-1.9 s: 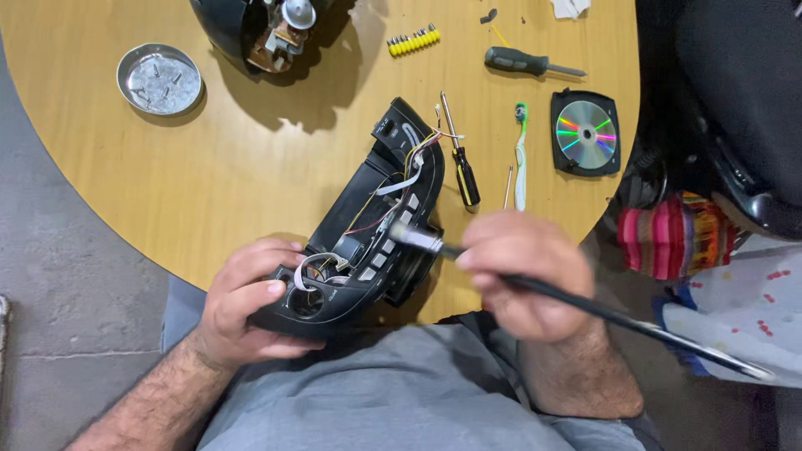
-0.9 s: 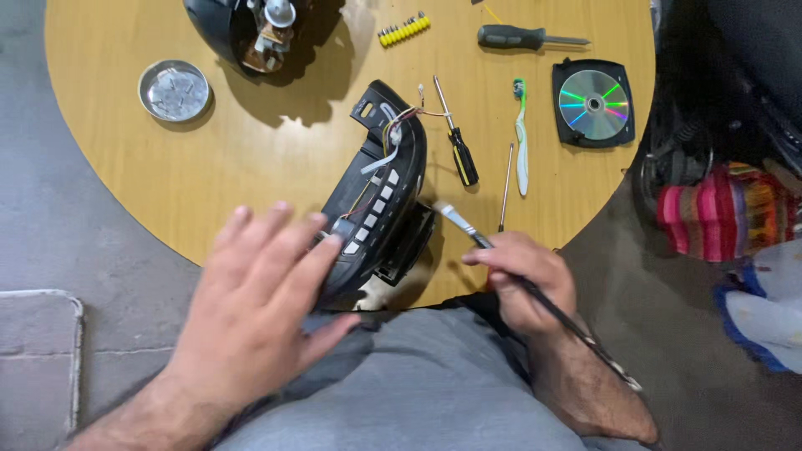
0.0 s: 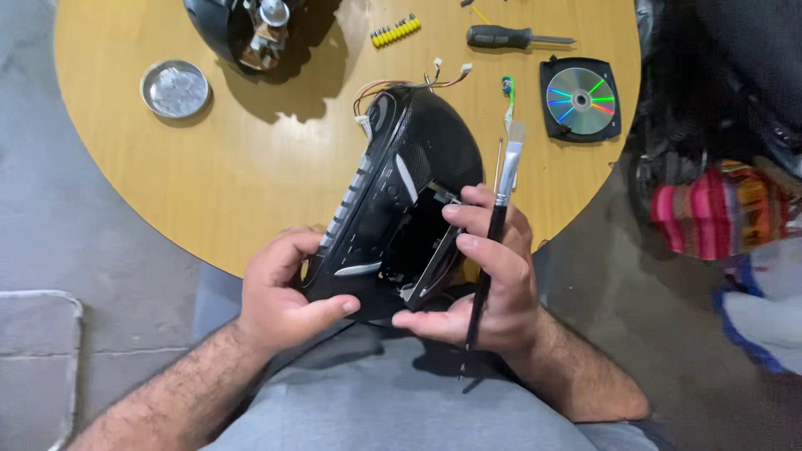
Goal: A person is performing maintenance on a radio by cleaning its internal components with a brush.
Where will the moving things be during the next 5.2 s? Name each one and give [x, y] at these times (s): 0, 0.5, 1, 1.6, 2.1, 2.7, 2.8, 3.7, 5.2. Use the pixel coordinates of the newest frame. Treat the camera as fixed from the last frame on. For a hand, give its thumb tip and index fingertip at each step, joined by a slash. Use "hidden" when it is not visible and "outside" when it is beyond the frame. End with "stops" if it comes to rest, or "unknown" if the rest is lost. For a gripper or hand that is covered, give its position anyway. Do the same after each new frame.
black radio front panel: [395, 207] [468, 181] [506, 156] [504, 148] [502, 150] [503, 134] [497, 134] [505, 134] [509, 128]
long black paintbrush: [490, 251] [746, 255] [713, 295] [629, 169] [601, 217] [615, 207] [603, 219] [628, 208] [582, 268]
left hand: [355, 302]/[334, 254] [404, 248]/[400, 195] [446, 211]/[445, 177] [446, 200]/[450, 167] [448, 203]/[450, 169] [454, 206]/[439, 169] [449, 200]/[440, 163] [450, 206]/[440, 168] [457, 214]/[438, 167]
right hand: [394, 319]/[466, 245] [714, 309]/[782, 246] [626, 268]/[657, 234] [539, 153]/[551, 146] [513, 185]/[519, 187] [544, 160]/[549, 169] [528, 180]/[525, 193] [568, 163]/[570, 166] [515, 242]/[513, 230]

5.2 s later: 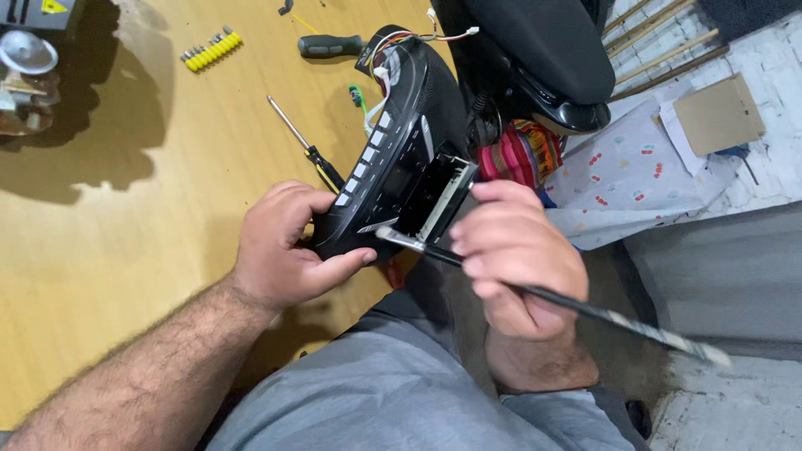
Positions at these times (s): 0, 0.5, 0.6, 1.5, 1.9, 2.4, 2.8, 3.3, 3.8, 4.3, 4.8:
black radio front panel: [399, 157] [381, 143] [379, 142] [371, 141] [383, 134] [390, 145] [383, 149] [387, 147] [395, 152] stops
long black paintbrush: [545, 294] [494, 324] [496, 324] [501, 319] [505, 308] [572, 270] [531, 243] [511, 239] [487, 215] [500, 216] [511, 212]
left hand: [375, 253]/[339, 211] [361, 230]/[330, 195] [359, 228]/[327, 192] [347, 219]/[324, 185] [362, 234]/[332, 205] [369, 239]/[341, 206] [367, 245]/[344, 209] stops
right hand: [481, 289]/[466, 272] [454, 302]/[452, 286] [462, 310]/[457, 291] [467, 309]/[456, 288] [464, 289]/[452, 274] [525, 266]/[515, 249] [464, 222]/[463, 213] [457, 215]/[457, 212] [441, 204]/[439, 203] [446, 201]/[445, 206] [455, 200]/[455, 204]

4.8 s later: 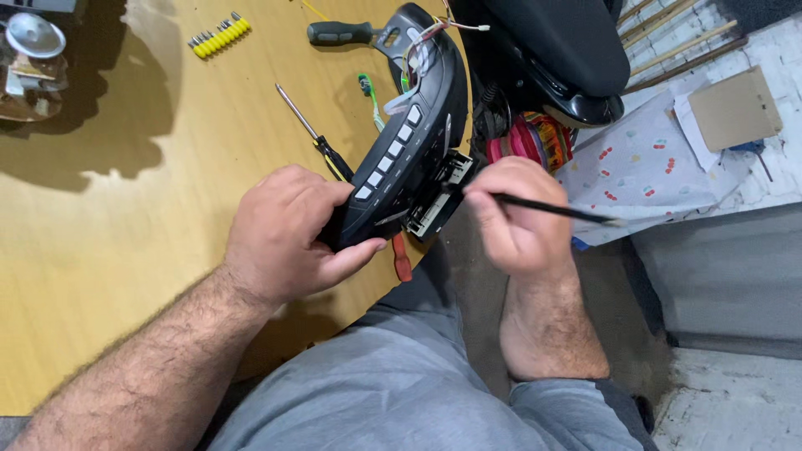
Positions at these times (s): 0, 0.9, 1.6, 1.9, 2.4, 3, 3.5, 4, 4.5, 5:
long black paintbrush: [529, 204] [486, 238] [520, 198] [613, 237] [550, 206] [487, 190] [563, 214] [502, 221] [476, 244] [661, 268]
left hand: [383, 238]/[353, 197] [381, 233]/[346, 200] [381, 235]/[349, 201] [382, 237]/[355, 202] [391, 247]/[358, 201] [388, 244]/[355, 200] [388, 249]/[356, 203] [393, 256]/[361, 206] [393, 253]/[365, 203] [379, 231]/[352, 196]
right hand: [472, 190]/[470, 195] [461, 208]/[456, 197] [469, 181]/[465, 182] [570, 211]/[557, 202] [477, 182]/[474, 183] [447, 173]/[444, 172] [497, 184]/[492, 183] [450, 224]/[445, 224] [429, 241]/[417, 233] [655, 273]/[637, 248]

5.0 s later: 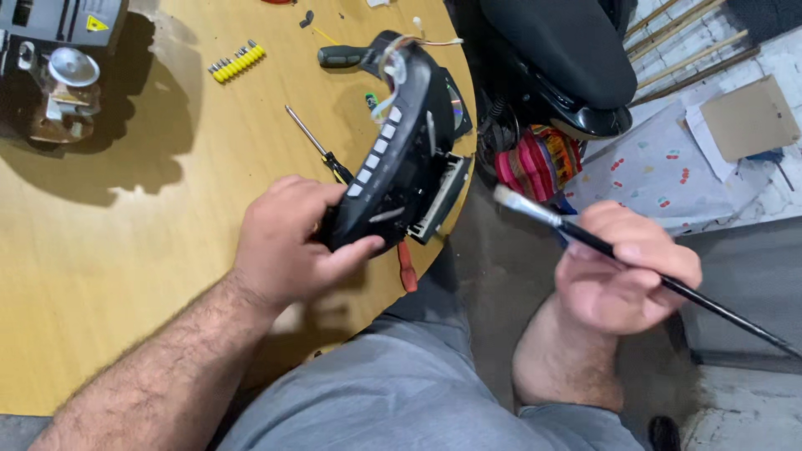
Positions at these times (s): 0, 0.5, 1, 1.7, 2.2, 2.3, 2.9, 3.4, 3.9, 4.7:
black radio front panel: [399, 157] [394, 161] [401, 158] [412, 191] [403, 178] [397, 169] [422, 184] [426, 192] [432, 216] [429, 226]
long black paintbrush: [652, 273] [501, 237] [473, 231] [607, 260] [591, 276] [567, 296] [552, 339] [574, 327] [628, 297] [573, 227]
left hand: [381, 241]/[356, 208] [353, 221]/[335, 182] [355, 229]/[339, 193] [362, 258]/[350, 213] [343, 241]/[334, 194] [337, 233]/[327, 188] [344, 250]/[339, 210] [357, 261]/[343, 222] [348, 282]/[345, 236] [359, 288]/[348, 244]
right hand: [645, 278]/[629, 254] [443, 258]/[462, 240] [403, 259]/[431, 238] [604, 275]/[567, 235] [567, 249]/[535, 242] [532, 287]/[498, 274] [524, 344]/[494, 314] [544, 336]/[507, 294] [626, 320]/[593, 280] [512, 248]/[557, 200]

